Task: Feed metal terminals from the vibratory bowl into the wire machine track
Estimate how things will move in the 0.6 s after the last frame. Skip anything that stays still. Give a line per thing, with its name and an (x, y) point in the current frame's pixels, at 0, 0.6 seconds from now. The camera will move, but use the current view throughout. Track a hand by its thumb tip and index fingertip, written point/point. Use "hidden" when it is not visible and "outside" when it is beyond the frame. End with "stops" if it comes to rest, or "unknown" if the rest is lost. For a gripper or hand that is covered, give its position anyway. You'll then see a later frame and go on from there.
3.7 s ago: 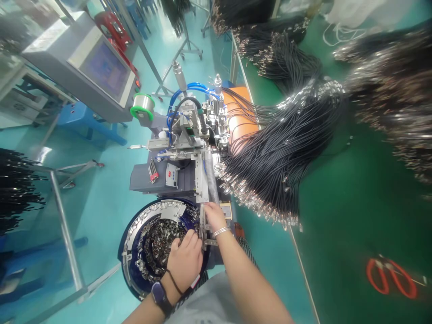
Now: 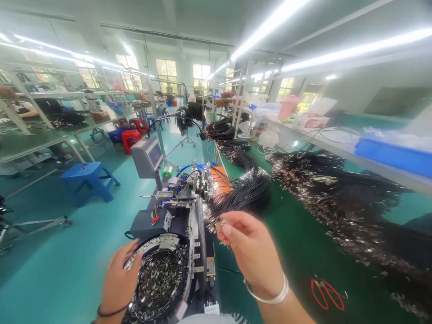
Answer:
small silver metal terminal: (219, 225) outside
right hand: (221, 225)/(220, 218) outside

